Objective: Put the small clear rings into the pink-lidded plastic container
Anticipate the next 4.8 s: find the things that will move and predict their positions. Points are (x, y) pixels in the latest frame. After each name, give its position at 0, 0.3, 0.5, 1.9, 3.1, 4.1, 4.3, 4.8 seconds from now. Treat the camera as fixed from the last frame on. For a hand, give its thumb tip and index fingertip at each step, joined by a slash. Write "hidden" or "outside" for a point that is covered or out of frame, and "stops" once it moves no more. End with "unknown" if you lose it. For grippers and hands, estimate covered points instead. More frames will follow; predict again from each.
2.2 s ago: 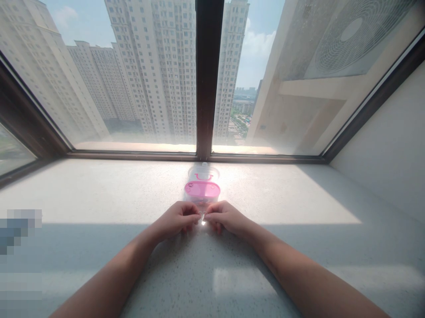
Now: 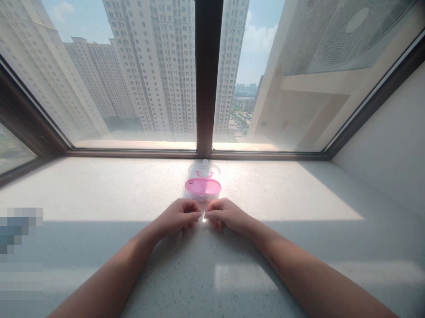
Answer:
left hand: (202, 215)/(199, 219) (201, 215)/(199, 219) (201, 215)/(200, 218) (203, 215)/(199, 219) (204, 216)/(202, 221) (203, 214)/(201, 219) (190, 194)/(188, 202) (186, 190)/(184, 194)
right hand: (206, 216)/(209, 221) (206, 217)/(208, 221) (207, 216)/(208, 221) (207, 216)/(207, 220) (202, 215)/(208, 222) (206, 211)/(209, 214) (221, 191)/(220, 194) (218, 191)/(217, 194)

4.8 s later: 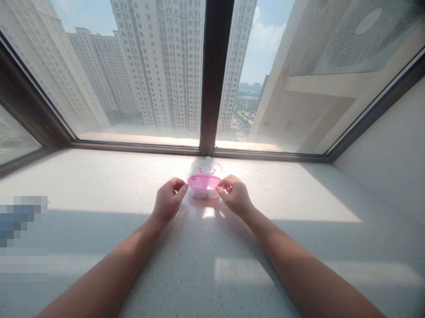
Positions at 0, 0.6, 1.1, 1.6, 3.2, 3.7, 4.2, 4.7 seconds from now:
clear plastic container with pink lid: (205, 181) (205, 181) (204, 181) (205, 183) (205, 191) (204, 194) stops
left hand: (188, 186)/(186, 189) (190, 188)/(185, 183) (197, 199)/(189, 176) (199, 199)/(189, 176) (197, 204)/(186, 168) (197, 203)/(201, 188) (198, 196)/(203, 189) (199, 195)/(205, 189)
right hand: (220, 188)/(219, 191) (220, 189)/(217, 188) (217, 192)/(213, 188) (223, 182)/(223, 175) (212, 208)/(223, 173) (209, 206)/(209, 179) (208, 209)/(209, 178) (201, 208)/(203, 180)

